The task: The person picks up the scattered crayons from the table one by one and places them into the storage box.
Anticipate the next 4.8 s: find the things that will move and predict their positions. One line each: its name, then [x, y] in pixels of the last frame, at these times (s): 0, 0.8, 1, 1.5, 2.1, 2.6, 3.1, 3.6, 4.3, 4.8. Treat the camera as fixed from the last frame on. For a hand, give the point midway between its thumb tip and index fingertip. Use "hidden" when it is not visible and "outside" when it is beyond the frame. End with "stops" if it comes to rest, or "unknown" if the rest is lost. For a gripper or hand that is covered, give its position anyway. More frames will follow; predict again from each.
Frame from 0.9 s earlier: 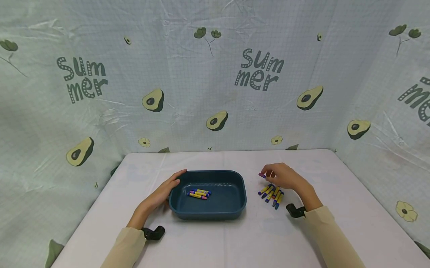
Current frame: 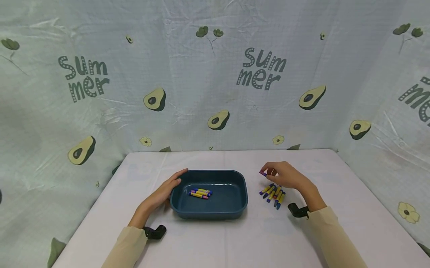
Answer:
purple crayon with yellow wrapper: [268, 176] [255, 167] [247, 166] [225, 170] [207, 178] [199, 185] [197, 191] [198, 196] stops
right hand: [261, 175] [247, 168] [241, 167] [218, 171] [200, 179] [191, 185] [189, 189] [190, 194] stops

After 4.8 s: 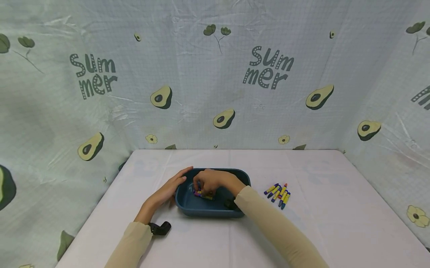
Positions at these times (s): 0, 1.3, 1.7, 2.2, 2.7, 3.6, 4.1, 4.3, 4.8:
right hand: [196, 193] [229, 176] [252, 180] [263, 183] [263, 187] [264, 192] [265, 191] [265, 191] [263, 188]

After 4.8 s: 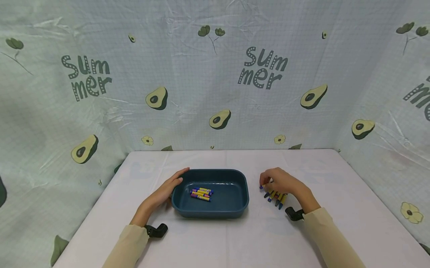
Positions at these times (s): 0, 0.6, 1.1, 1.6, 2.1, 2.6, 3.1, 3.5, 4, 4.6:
blue crayon with pale wrapper: [267, 185] [267, 183] [267, 180] [266, 179] [267, 178] [261, 172] [244, 168] [228, 169] [214, 178] [205, 187]
right hand: [260, 187] [260, 184] [260, 182] [259, 179] [259, 177] [253, 170] [235, 166] [219, 168] [206, 176] [196, 186]

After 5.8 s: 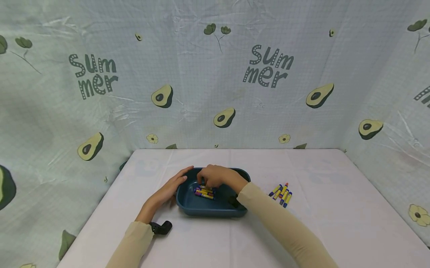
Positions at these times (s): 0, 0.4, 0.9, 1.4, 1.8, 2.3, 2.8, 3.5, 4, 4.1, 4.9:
right hand: [199, 187] [200, 186] [200, 185] [209, 180] [227, 175] [256, 178] [265, 184] [268, 192] [268, 192] stops

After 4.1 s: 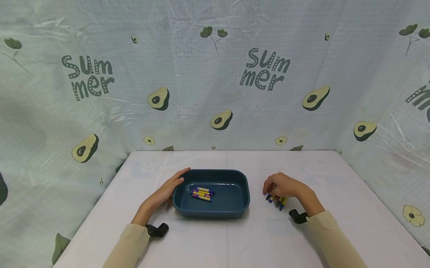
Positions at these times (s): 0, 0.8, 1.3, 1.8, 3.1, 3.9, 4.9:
dark blue crayon with yellow wrapper: [271, 194] [273, 193] [272, 191] [272, 188] [270, 183] stops
right hand: [265, 194] [268, 196] [267, 194] [265, 188] [262, 182] [262, 180] [260, 178]

